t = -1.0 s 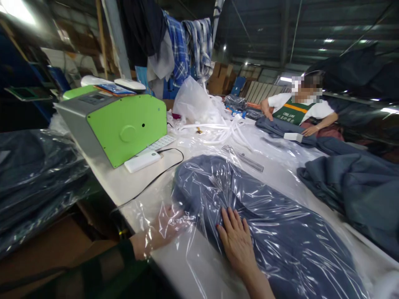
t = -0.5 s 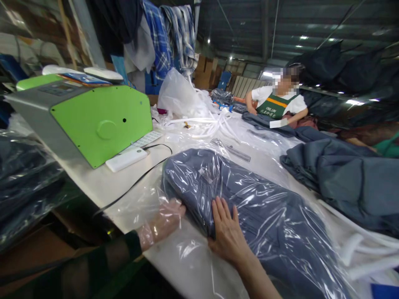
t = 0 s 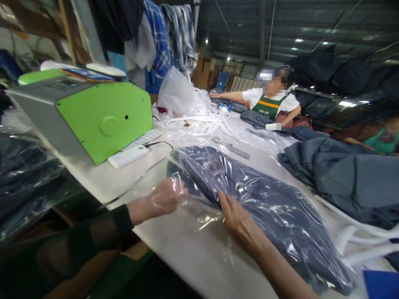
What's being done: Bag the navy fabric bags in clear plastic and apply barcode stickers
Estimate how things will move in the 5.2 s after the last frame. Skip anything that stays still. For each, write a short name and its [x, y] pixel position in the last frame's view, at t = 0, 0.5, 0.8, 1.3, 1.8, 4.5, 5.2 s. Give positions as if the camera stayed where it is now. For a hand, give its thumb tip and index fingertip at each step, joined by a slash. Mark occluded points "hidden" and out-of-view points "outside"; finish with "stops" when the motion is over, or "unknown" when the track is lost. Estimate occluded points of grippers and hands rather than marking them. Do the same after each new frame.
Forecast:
navy fabric bag in clear plastic: [256, 208] [252, 195] [248, 198] [237, 208] [229, 197] [198, 162] [198, 162]
white sheet of barcode stickers: [146, 139] [146, 139] [146, 139] [146, 139] [146, 139] [146, 139] [180, 143]
left hand: [177, 196]/[178, 200] [194, 239]/[210, 224] [219, 249]/[216, 250] [228, 245]/[234, 236] [207, 219]/[224, 203] unknown
right hand: [233, 213]/[219, 192] [243, 203]/[228, 179] [234, 214]/[220, 193] [212, 227]/[210, 210] [248, 213]/[240, 198] [178, 154]/[173, 150] [148, 134]/[150, 136]

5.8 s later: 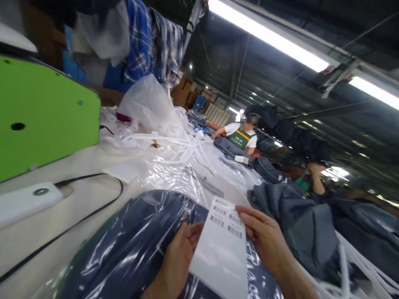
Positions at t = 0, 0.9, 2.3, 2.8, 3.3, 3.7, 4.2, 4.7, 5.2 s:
white sheet of barcode stickers: [221, 247] [206, 252] hidden hidden [96, 162] stops
small white barcode sticker: hidden [217, 257] hidden hidden [184, 268] outside [226, 295] outside [245, 268]
left hand: [190, 221]/[206, 229] [222, 271]/[223, 273] unknown
right hand: [241, 213]/[238, 209] [216, 263]/[214, 250] unknown

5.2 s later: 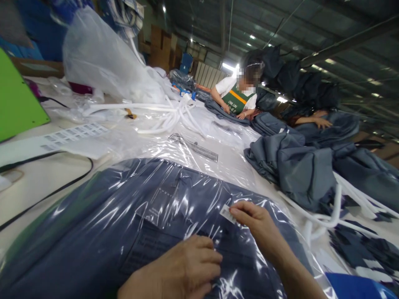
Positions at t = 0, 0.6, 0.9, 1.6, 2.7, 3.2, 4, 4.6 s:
navy fabric bag in clear plastic: [171, 237] [171, 237] [171, 237] [171, 237] [171, 237] [171, 237] [166, 234] [160, 230]
small white barcode sticker: [229, 214] [215, 211] [211, 216] [207, 216] stops
left hand: [211, 280]/[220, 276] [217, 285]/[227, 279] [217, 292]/[227, 280] [221, 282]/[225, 278] [208, 292]/[233, 298] outside/[237, 298] outside outside/[215, 292]
right hand: [229, 209]/[229, 217] [216, 208]/[215, 215] [213, 214]/[212, 220] [207, 214]/[206, 219] [195, 237]/[195, 233] outside outside outside

